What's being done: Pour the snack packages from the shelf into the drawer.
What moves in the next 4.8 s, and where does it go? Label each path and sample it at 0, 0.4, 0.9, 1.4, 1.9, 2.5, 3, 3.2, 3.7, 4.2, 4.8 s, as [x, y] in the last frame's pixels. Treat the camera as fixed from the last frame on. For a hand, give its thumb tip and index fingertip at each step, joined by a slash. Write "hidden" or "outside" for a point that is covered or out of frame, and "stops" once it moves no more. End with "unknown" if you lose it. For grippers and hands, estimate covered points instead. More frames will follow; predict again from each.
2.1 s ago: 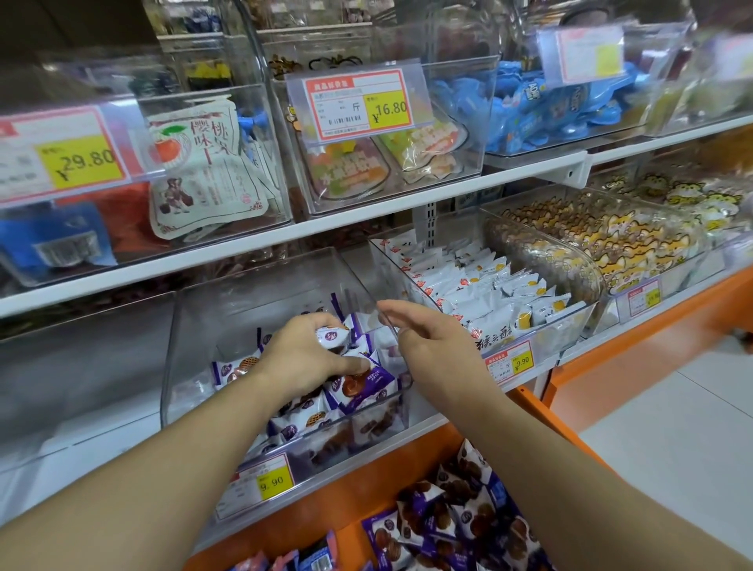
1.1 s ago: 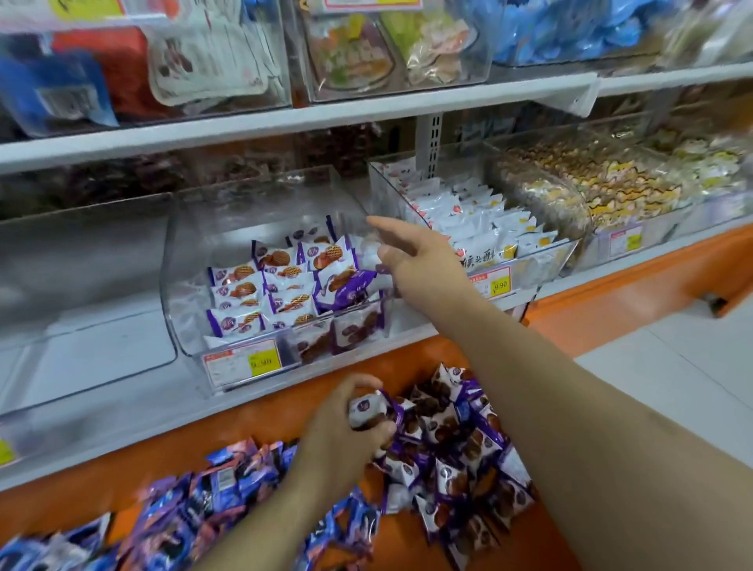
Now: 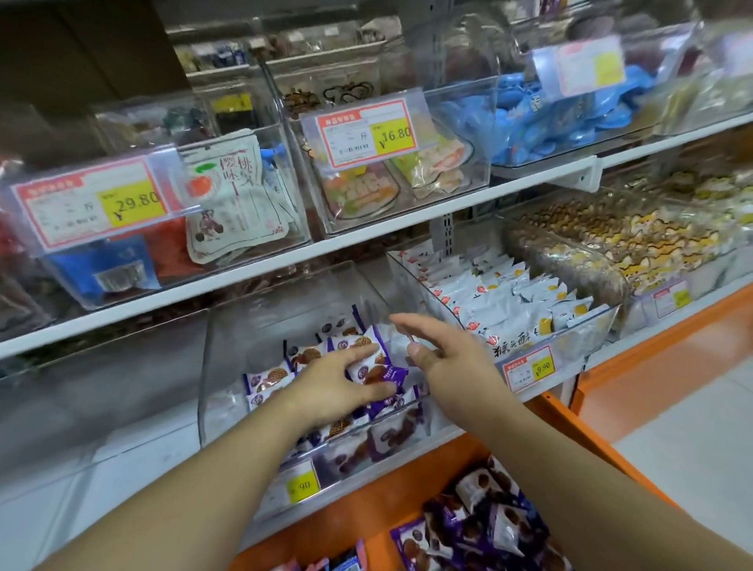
purple and white snack packets: [372, 365] [370, 373] [335, 373] [460, 534] [411, 557] hidden hidden hidden hidden hidden hidden
purple and white snack packets: hidden hidden hidden hidden hidden [222, 402] [237, 390] [230, 393] [213, 363] [349, 532] hidden
left hand: [400, 386]/[380, 340] [388, 383]/[376, 338] [355, 404]/[338, 327] [458, 536]/[452, 466] [295, 436]/[302, 388] [194, 402]/[188, 355] [190, 402]/[182, 356] [191, 402]/[183, 355] [193, 402]/[188, 357] [208, 403]/[201, 363] [205, 404]/[201, 361]
right hand: [413, 342]/[392, 312] [415, 344]/[393, 316] [413, 343]/[390, 313] [417, 345]/[391, 315] [413, 344]/[387, 315] [257, 380]/[260, 334] [263, 401]/[263, 372] [257, 405]/[258, 373] [258, 354]/[264, 316] [396, 513]/[394, 438] [378, 488]/[352, 442]

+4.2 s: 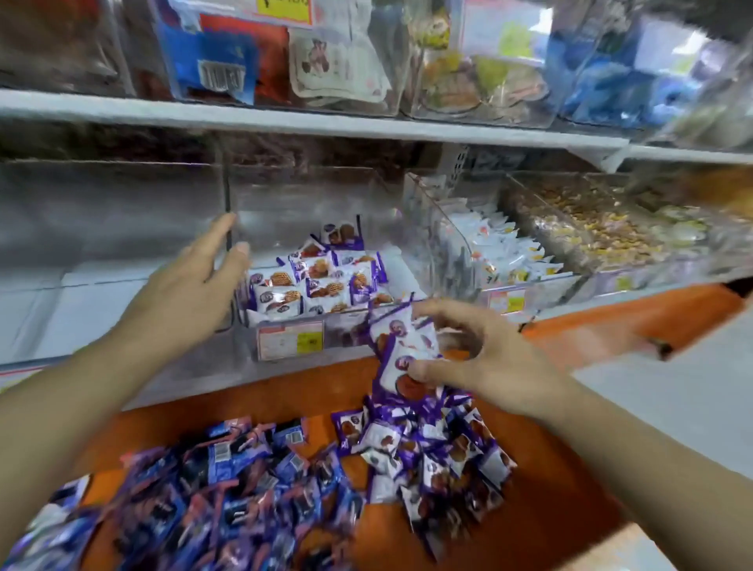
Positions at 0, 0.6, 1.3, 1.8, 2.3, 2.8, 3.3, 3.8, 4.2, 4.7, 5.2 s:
purple and white snack packets: [273, 288] [273, 288] [276, 281] [280, 268] [319, 218] [460, 375] [428, 435] hidden hidden hidden hidden
purple and white snack packets: hidden hidden hidden hidden [276, 314] [276, 314] [276, 314] [279, 308] [291, 311] [296, 255] [445, 353]
right hand: [409, 364]/[409, 316] [390, 348]/[374, 310] [245, 300]/[263, 285] [275, 261]/[284, 257] [330, 210]/[334, 202] [460, 370]/[476, 369] [409, 341]/[403, 326] [283, 322]/[258, 291] [293, 321]/[281, 300] [306, 244]/[298, 225] [450, 334]/[445, 313]

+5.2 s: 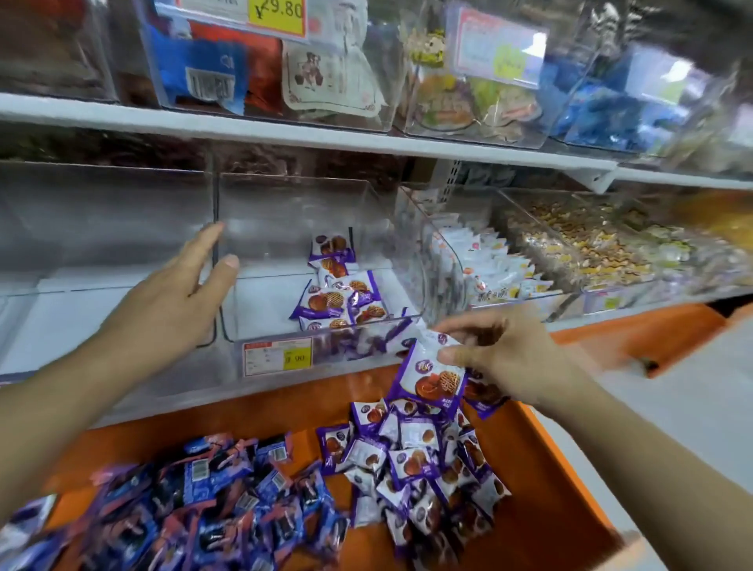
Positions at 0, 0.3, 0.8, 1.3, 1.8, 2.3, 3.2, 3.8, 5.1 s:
purple and white snack packets: [331, 271] [331, 271] [331, 271] [305, 281] [283, 286] [281, 288] [458, 385] hidden hidden
purple and white snack packets: hidden hidden hidden [293, 314] [293, 314] [293, 314] [293, 314] [293, 314] [435, 347]
right hand: [441, 353]/[435, 331] [467, 392]/[459, 369] [330, 254]/[331, 224] [285, 309]/[298, 241] [264, 307]/[267, 250] [264, 301]/[264, 269] [456, 412]/[444, 364] [329, 291]/[314, 256] [421, 384]/[422, 319]

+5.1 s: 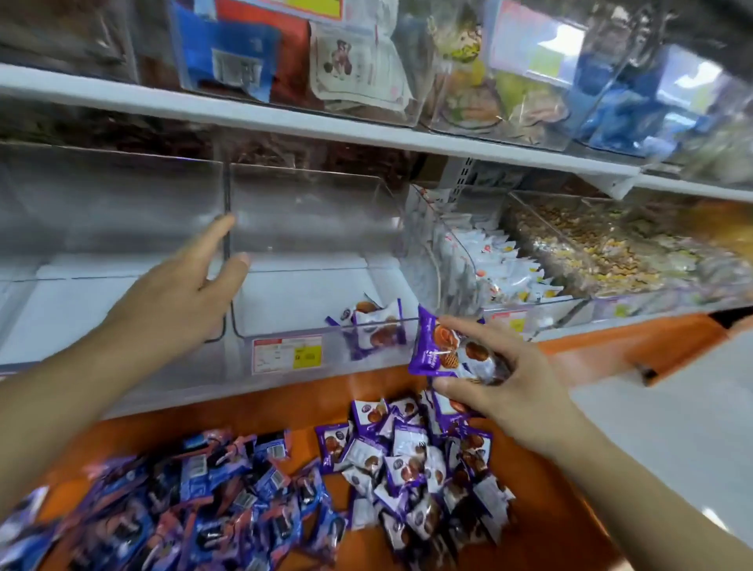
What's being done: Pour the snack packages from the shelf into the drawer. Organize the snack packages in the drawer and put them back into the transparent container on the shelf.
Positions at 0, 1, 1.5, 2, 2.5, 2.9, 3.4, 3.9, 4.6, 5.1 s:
purple and white snack packets: [375, 330] [375, 330] [382, 331] [400, 281] [427, 430] [410, 429] hidden hidden hidden hidden
pile of blue and white snack packets: [23, 532] [23, 532] [23, 532] [23, 532] [23, 532] [23, 532] [23, 532] [23, 532] [23, 532] outside
pile of blue and pink snack packets: [206, 503] [206, 503] [206, 503] [206, 503] [206, 503] [206, 503] [206, 503] [206, 503] [206, 503] outside
left hand: [249, 254]/[241, 214] [267, 249]/[258, 209] [387, 321]/[386, 314] [409, 296]/[405, 269] [450, 441]/[428, 416] [419, 442]/[393, 392] [183, 549]/[172, 506] outside/[106, 540] [118, 555]/[120, 531] outside/[63, 530]
right hand: [438, 389]/[440, 322] [438, 304]/[436, 244] [437, 306]/[445, 244] [437, 299]/[448, 241] [438, 302]/[447, 245] [440, 304]/[450, 246] [364, 305]/[363, 253] [231, 557]/[215, 511] [223, 562]/[216, 521] [129, 557]/[126, 477]

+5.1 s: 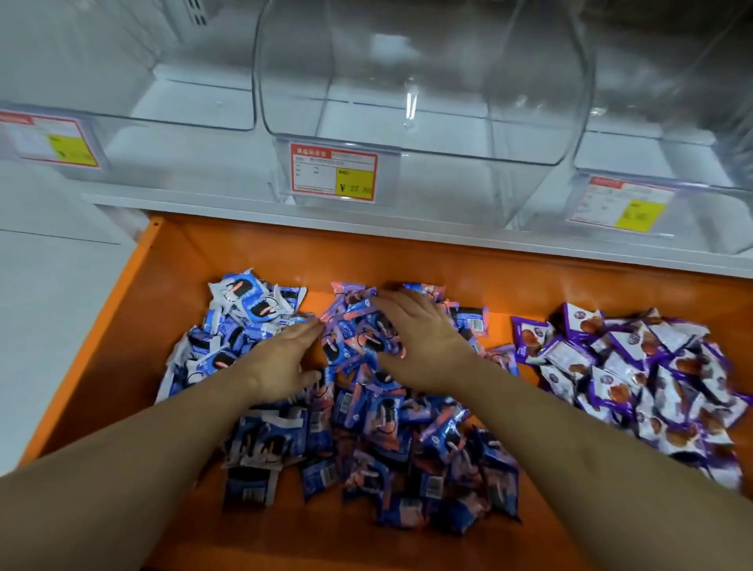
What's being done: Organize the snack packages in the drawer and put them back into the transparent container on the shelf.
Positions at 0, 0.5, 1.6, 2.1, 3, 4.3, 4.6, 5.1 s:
pile of blue and white snack packets: [235, 365] [244, 375] [236, 374] [230, 373] [260, 360] stops
pile of blue and pink snack packets: [400, 400] [416, 402] [412, 393] [408, 393] [422, 405] [491, 399] [497, 401] [473, 414]
pile of purple and white snack packets: [635, 383] [635, 383] [635, 383] [635, 383] [635, 383] [666, 416] [678, 414] outside
left hand: [323, 376]/[322, 318] [291, 391]/[297, 339] [301, 445]/[322, 415] [260, 457]/[294, 431] [358, 406]/[377, 359] [441, 427]/[450, 354] [433, 406]/[440, 339] [412, 370]/[418, 331]
right hand: [379, 352]/[376, 293] [346, 372]/[333, 342] [357, 433]/[338, 424] [335, 466]/[309, 448] [483, 372]/[479, 327] [555, 398]/[536, 359] [526, 388]/[516, 338] [466, 387]/[468, 347]

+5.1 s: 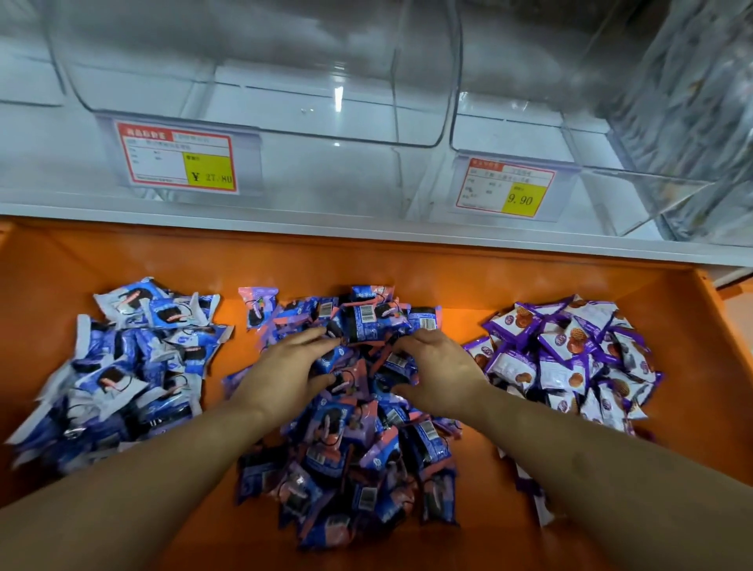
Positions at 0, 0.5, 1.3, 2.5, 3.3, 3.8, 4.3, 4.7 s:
blue and pink cookie packet: [329, 356] [253, 359] hidden hidden hidden hidden outside outside
blue and pink cookie packet: [395, 365] [402, 316] [411, 135] [419, 81] outside outside [255, 34] [299, 27]
left hand: [334, 375]/[341, 332] [319, 344]/[328, 296] outside [94, 42]/outside unknown
right hand: [394, 387]/[396, 345] [399, 347]/[390, 313] [380, 181]/[401, 128] [424, 103]/[452, 33] outside outside [265, 41]/[258, 14] [308, 38]/[300, 16]

